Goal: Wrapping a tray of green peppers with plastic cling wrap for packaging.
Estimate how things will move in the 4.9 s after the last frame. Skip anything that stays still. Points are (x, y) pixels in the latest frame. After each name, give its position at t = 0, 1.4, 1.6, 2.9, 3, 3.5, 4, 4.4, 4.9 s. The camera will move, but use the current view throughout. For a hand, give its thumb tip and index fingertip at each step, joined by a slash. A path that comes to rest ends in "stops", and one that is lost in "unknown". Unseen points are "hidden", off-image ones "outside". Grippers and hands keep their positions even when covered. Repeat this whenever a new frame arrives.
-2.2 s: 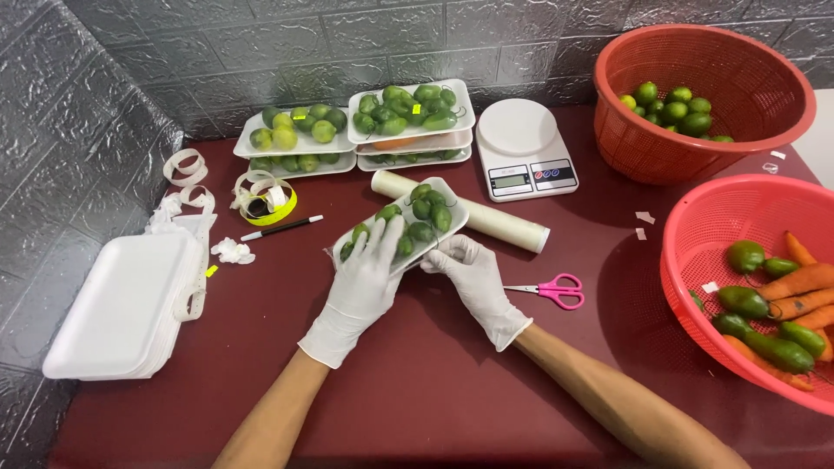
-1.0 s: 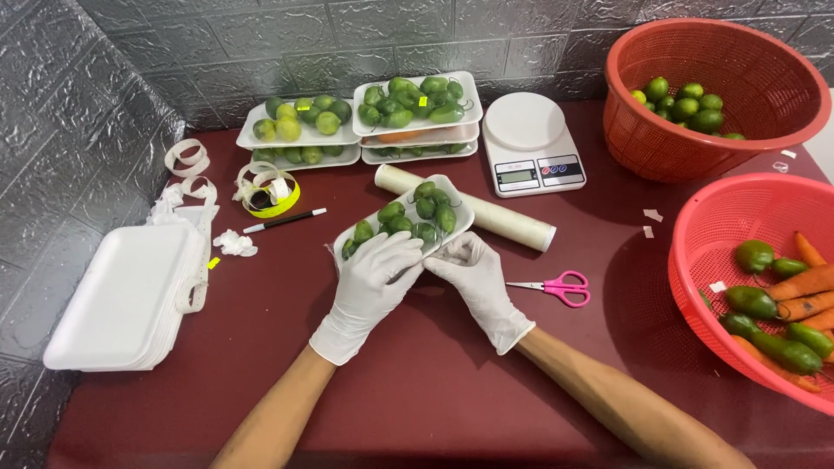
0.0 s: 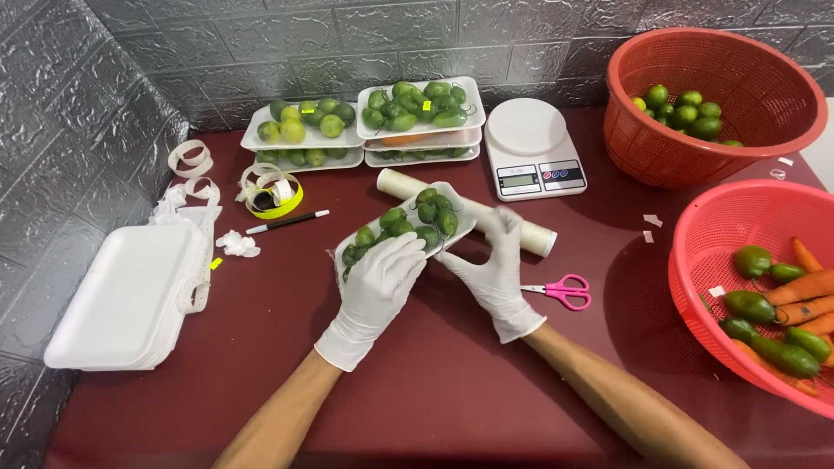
white foam tray of green peppers: (407, 231) (419, 215) (416, 216) (389, 246) (388, 245) (395, 249) (394, 247) (398, 250) (404, 253)
left hand: (424, 260)/(421, 256) (416, 270)/(398, 222) (384, 237)/(374, 200) (344, 203)/(343, 207) (346, 203)/(346, 206) (353, 206)/(360, 203) (344, 207)/(341, 212) (344, 218)/(339, 224) (347, 217)/(348, 220)
right hand: (432, 253)/(465, 217) (450, 243)/(480, 206) (447, 243)/(479, 197) (424, 260)/(429, 253) (425, 262)/(430, 256) (435, 258)/(434, 263) (436, 252)/(435, 247) (442, 249)/(441, 250) (445, 248)/(446, 238)

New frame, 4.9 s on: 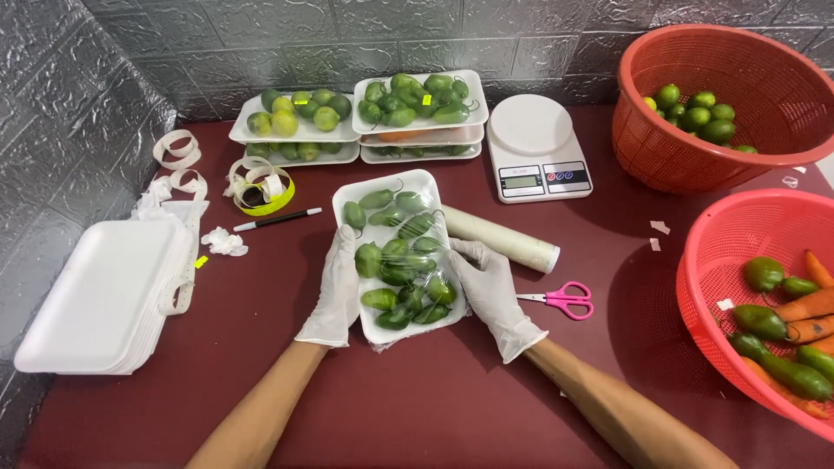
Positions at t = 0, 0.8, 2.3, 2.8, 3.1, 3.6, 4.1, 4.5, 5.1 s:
white foam tray of green peppers: (399, 257) (361, 228) (357, 232) (361, 230) (369, 232) (363, 227) (358, 227) (376, 221) (384, 257)
left hand: (338, 219)/(340, 220) (306, 201)/(316, 197) (298, 214)/(310, 206) (313, 213)/(332, 214) (316, 211)/(337, 215) (302, 213)/(315, 207) (292, 218)/(294, 217) (313, 219)/(331, 197) (321, 214)/(340, 221)
right hand: (442, 253)/(443, 241) (424, 258)/(423, 258) (434, 247)/(414, 255) (424, 265)/(419, 242) (436, 269)/(422, 237) (441, 258)/(438, 250) (437, 240)/(422, 250) (455, 230)/(447, 247) (461, 232)/(454, 242)

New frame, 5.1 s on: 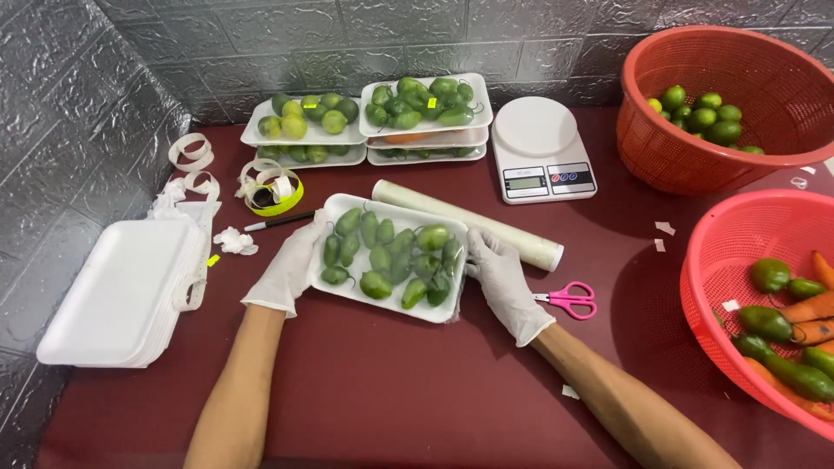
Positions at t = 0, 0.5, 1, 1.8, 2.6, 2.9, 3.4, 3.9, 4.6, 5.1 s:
white foam tray of green peppers: (390, 257) (391, 253) (397, 254) (407, 260) (393, 234) (397, 236) (397, 238) (399, 242) (380, 226) (388, 223)
left hand: (328, 214)/(347, 221) (334, 207)/(351, 210) (342, 212)/(356, 211) (335, 220)/(359, 227) (318, 206)/(338, 217) (322, 204)/(343, 215) (320, 208)/(342, 215) (320, 211)/(343, 217) (309, 199)/(328, 209) (316, 195)/(335, 208)
right hand: (465, 232)/(458, 242) (464, 240)/(462, 255) (468, 230)/(467, 224) (473, 225)/(460, 239) (464, 232)/(470, 256) (465, 233)/(464, 248) (460, 227)/(451, 228) (463, 222)/(463, 255) (463, 231)/(451, 248) (463, 235)/(458, 245)

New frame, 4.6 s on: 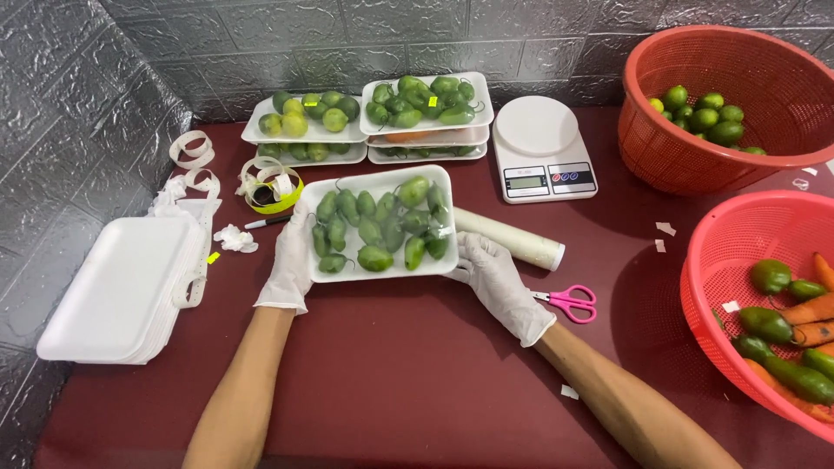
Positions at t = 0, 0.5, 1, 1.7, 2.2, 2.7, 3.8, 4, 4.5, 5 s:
white foam tray of green peppers: (379, 224) (388, 221) (383, 220) (388, 214) (391, 214) (399, 230) (388, 246) (391, 253) (386, 256) (381, 256)
left hand: (308, 197)/(327, 207) (316, 192)/(335, 206) (305, 200)/(323, 204) (304, 205)/(326, 208) (313, 193)/(338, 199) (334, 206)/(354, 208) (314, 200)/(311, 237) (357, 236)/(359, 214) (420, 274)/(422, 226) (410, 265)/(423, 239)
right hand: (462, 229)/(450, 247) (462, 234)/(457, 243) (453, 236)/(433, 221) (468, 229)/(444, 226) (471, 239)/(451, 219) (476, 255)/(486, 197) (448, 254)/(451, 250) (457, 246)/(460, 241) (440, 261)/(446, 256) (445, 269)/(447, 260)

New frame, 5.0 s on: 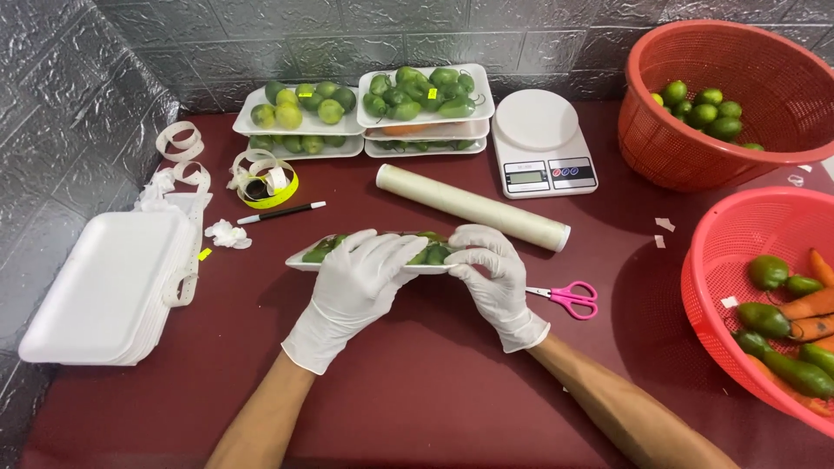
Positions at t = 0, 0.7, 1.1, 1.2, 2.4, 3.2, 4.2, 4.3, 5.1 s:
white foam tray of green peppers: (380, 254) (387, 253) (380, 252) (388, 251) (389, 254) (390, 254) (395, 251) (395, 251) (366, 289)
left hand: (410, 263)/(425, 237) (420, 268)/(425, 249) (423, 278)/(424, 256) (413, 276)/(407, 258) (418, 275)/(410, 287) (399, 268)/(382, 280) (396, 274)/(382, 273) (397, 276)/(383, 274) (419, 267)/(372, 232)
right hand: (446, 268)/(448, 258) (439, 271)/(441, 259) (447, 273)/(448, 247) (454, 256)/(453, 238) (441, 257)/(453, 250) (443, 263)/(443, 214) (444, 273)/(444, 261) (444, 270)/(445, 263) (394, 344)/(389, 340)

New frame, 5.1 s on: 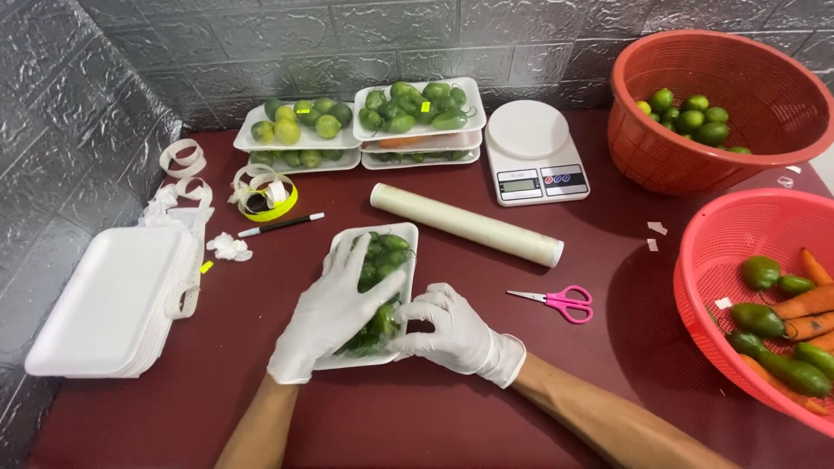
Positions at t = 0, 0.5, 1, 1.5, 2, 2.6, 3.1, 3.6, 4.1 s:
white foam tray of green peppers: (365, 296) (368, 300) (378, 292) (392, 281) (409, 266) (419, 264) (397, 250) (397, 257) (401, 263)
left hand: (415, 273)/(370, 240) (402, 274)/(358, 240) (396, 273)/(374, 237) (378, 306)/(405, 246) (408, 302)/(423, 274) (418, 302)/(423, 276) (369, 271)/(366, 235) (384, 266)/(381, 269) (412, 274)/(409, 275)
right hand: (394, 350)/(388, 346) (397, 365)/(396, 350) (418, 324)/(426, 310) (415, 309)/(420, 291) (424, 308)/(421, 296) (413, 316)/(409, 302) (462, 238)/(463, 241) (448, 257)/(455, 258) (426, 280)/(434, 271)

